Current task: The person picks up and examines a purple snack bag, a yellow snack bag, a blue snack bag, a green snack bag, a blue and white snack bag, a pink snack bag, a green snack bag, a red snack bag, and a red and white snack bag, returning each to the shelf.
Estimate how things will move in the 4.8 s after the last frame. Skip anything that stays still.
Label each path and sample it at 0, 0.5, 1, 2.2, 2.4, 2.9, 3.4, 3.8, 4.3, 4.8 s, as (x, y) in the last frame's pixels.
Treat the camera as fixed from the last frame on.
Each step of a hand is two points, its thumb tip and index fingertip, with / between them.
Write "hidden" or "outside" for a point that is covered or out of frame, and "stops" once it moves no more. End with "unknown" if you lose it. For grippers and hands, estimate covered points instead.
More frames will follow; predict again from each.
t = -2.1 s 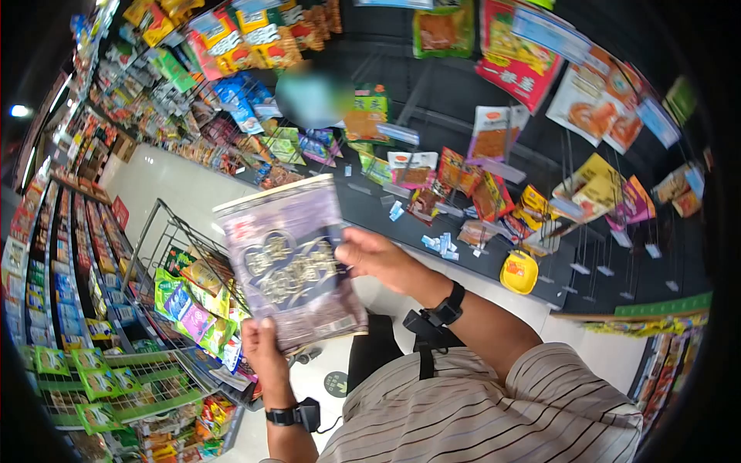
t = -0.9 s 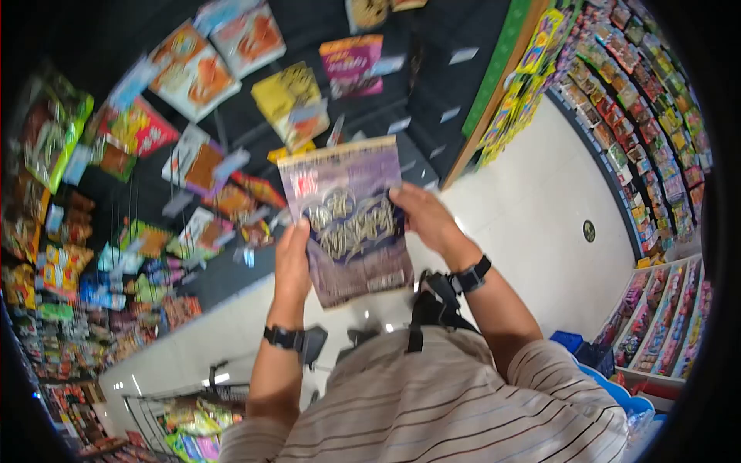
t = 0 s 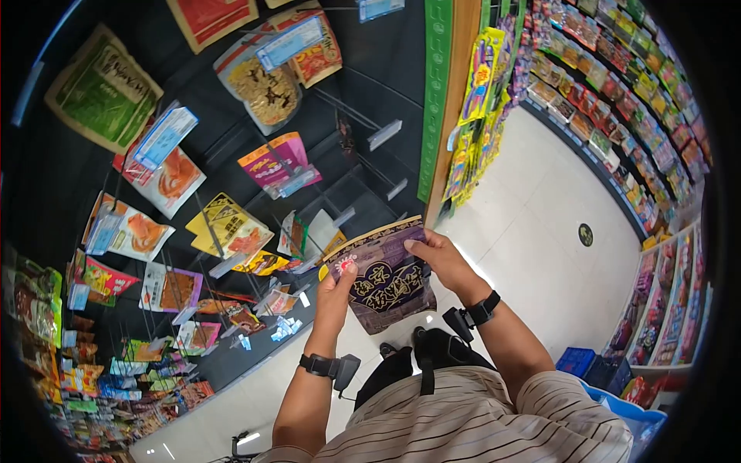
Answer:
dark purple snack bag with gold lettering: (382, 278) (388, 227) (379, 184) (374, 159) (375, 161) (377, 159) (366, 150) (355, 142) (352, 143) (349, 141)
left hand: (353, 266)/(360, 262) (362, 209)/(363, 210) (355, 172)/(355, 174) (350, 148)/(351, 152) (351, 145)/(353, 148) (357, 143)/(358, 147) (346, 137)/(347, 139) (333, 132)/(337, 131) (333, 135)/(335, 135) (334, 145)/(336, 146)
right hand: (409, 242)/(398, 236) (423, 175)/(416, 171) (399, 136)/(387, 123) (391, 125)/(386, 118) (386, 130)/(382, 122) (389, 124)/(386, 127) (381, 117)/(377, 117) (377, 123)/(373, 114) (384, 146)/(380, 126) (396, 164)/(391, 153)

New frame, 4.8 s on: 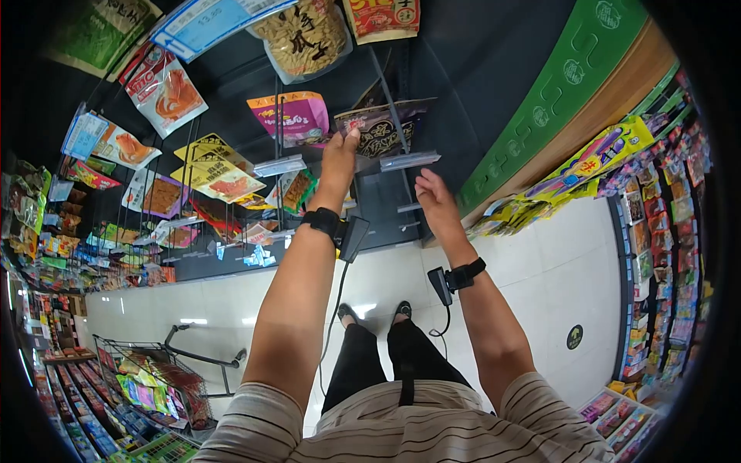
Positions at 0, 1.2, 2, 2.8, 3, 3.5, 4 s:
dark purple snack bag with gold lettering: (380, 132) (385, 146) stops
metal shopping cart: (150, 382) (150, 382) (153, 387) (173, 391) (187, 392) stops
yellow-orange plum jelly bag: hidden (125, 382) (125, 382) (125, 382) (125, 382) (140, 379) (117, 410)
left hand: (355, 132)/(360, 131) (226, 420)/(226, 419) (191, 401)/(187, 402) (206, 407)/(206, 408) (194, 396)/(193, 394) (151, 385)/(153, 383) (120, 412)/(121, 411)
right hand: (419, 190)/(422, 171) (223, 382)/(229, 381) (169, 362)/(173, 363) (159, 375)/(162, 375) (166, 371)/(168, 371) (177, 372)/(180, 370) (147, 385)/(141, 368)

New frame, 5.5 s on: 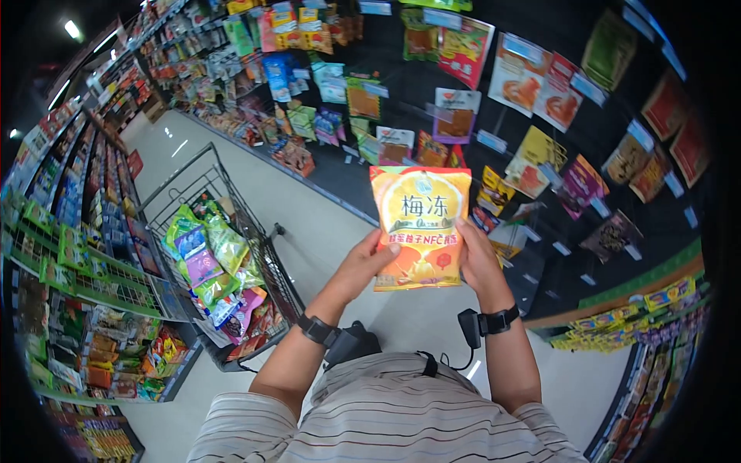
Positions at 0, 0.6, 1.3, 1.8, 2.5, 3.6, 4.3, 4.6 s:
metal shopping cart: (218, 266) (218, 266) (218, 266) (218, 266) (218, 266) (218, 266) (189, 213) (179, 185)
yellow-orange plum jelly bag: (419, 228) (297, 184) (269, 173) (282, 163) (238, 170) (241, 132) (249, 144) (239, 136)
left hand: (397, 244)/(400, 234) (304, 210)/(316, 208) (275, 198)/(288, 197) (285, 188)/(300, 192) (255, 200)/(269, 200) (246, 156)/(251, 161) (232, 166)/(229, 172) (227, 156)/(229, 160)
right hand: (460, 219)/(444, 211) (347, 189)/(347, 189) (314, 174)/(317, 179) (328, 177)/(328, 183) (288, 173)/(290, 177) (266, 137)/(266, 144) (259, 136)/(259, 142) (251, 131)/(251, 137)

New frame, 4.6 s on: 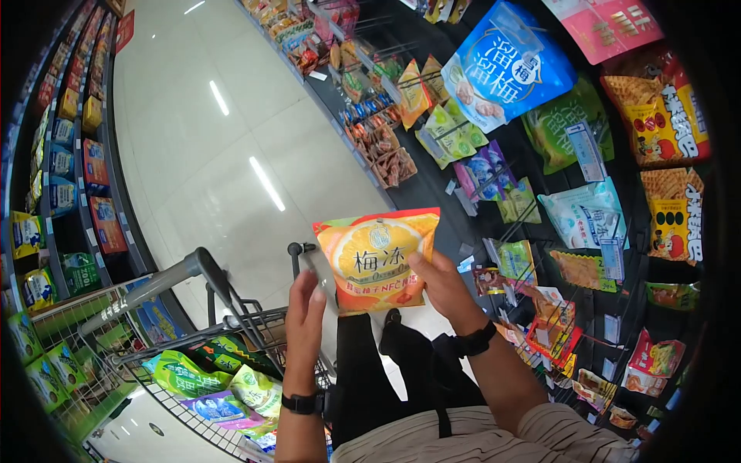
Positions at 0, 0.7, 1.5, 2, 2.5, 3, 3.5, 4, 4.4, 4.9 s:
yellow-orange plum jelly bag: (379, 260) (359, 174) (373, 128) (384, 112) (386, 108) (388, 108) (402, 102) stops
left hand: (320, 289)/(311, 270) (339, 131)/(345, 134) (373, 98)/(374, 105) (383, 81)/(385, 89) (384, 75)/(384, 86) (387, 78)/(387, 88) (390, 71)/(392, 79) (388, 76)/(389, 79) (355, 95)/(351, 95) (280, 290)/(281, 279)
right hand: (416, 253)/(399, 246) (403, 154)/(400, 147) (402, 120)/(398, 121) (411, 100)/(409, 102) (411, 94)/(410, 98) (411, 95)/(412, 98) (419, 98)/(418, 100) (421, 99)/(426, 90) (414, 101)/(420, 85) (348, 210)/(341, 209)

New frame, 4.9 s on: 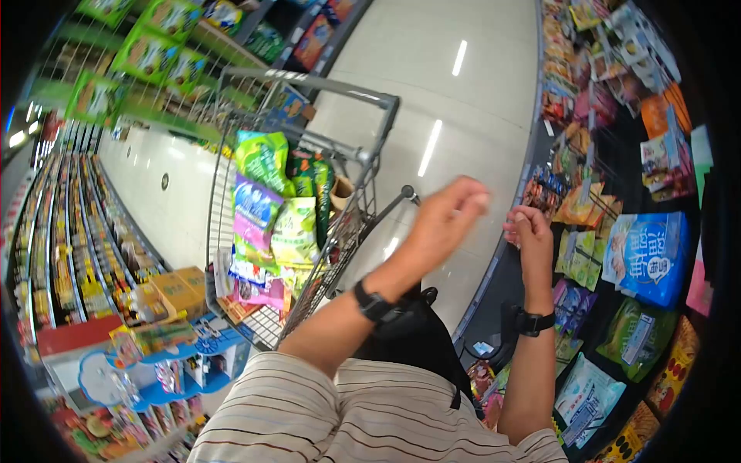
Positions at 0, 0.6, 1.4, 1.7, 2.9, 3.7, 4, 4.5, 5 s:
blue and purple plum jelly bag: (255, 214) (250, 214) (199, 233) (216, 288) outside (400, 459) (409, 436) (441, 396) (472, 364)
left hand: (477, 198)/(480, 195) (227, 208)/(225, 200) (208, 208)/(218, 204) (218, 233)/(241, 223) (395, 447)/(410, 432) (390, 411)/(400, 401) (397, 393)/(406, 385) (425, 359)/(424, 359) (462, 330)/(463, 329)
right hand: (520, 214)/(514, 210) (279, 227)/(285, 217) (233, 226)/(242, 213) (281, 269)/(285, 255) outside/(447, 446) (426, 441)/(424, 420) (432, 426)/(428, 406) (453, 394)/(449, 377) (474, 371)/(476, 358)

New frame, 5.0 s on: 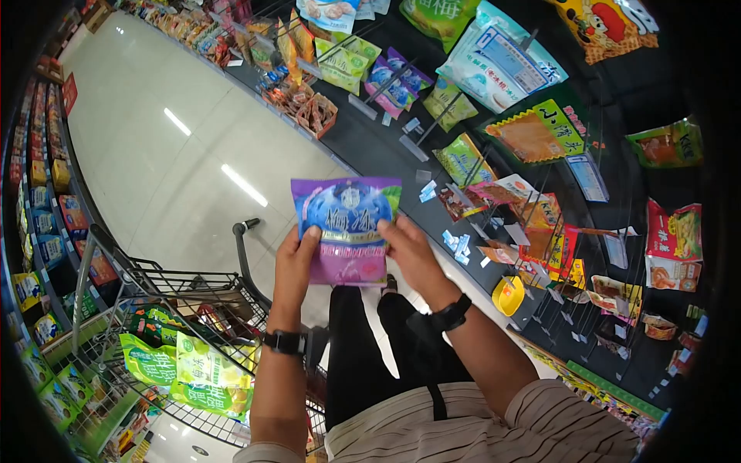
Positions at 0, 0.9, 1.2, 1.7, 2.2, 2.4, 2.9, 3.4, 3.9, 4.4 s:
blue and purple plum jelly bag: (346, 229) (353, 171) (357, 157) (359, 132) (359, 127) (359, 128) (359, 122) (359, 123) (365, 117) (375, 106)
left hand: (316, 228)/(325, 225) (335, 149)/(339, 153) (344, 136)/(346, 140) (345, 113)/(348, 115) (344, 108)/(348, 109) (346, 108)/(349, 108) (347, 98)/(348, 95) (351, 93)/(353, 95) (353, 87)/(356, 88) (323, 116)/(323, 116)
right hand: (387, 221)/(376, 213) (379, 136)/(379, 136) (383, 133)/(383, 134) (386, 111)/(384, 109) (378, 103)/(378, 100) (375, 103)/(377, 103) (377, 101)/(378, 100) (375, 105)/(375, 103) (380, 101)/(381, 101) (395, 97)/(393, 91)

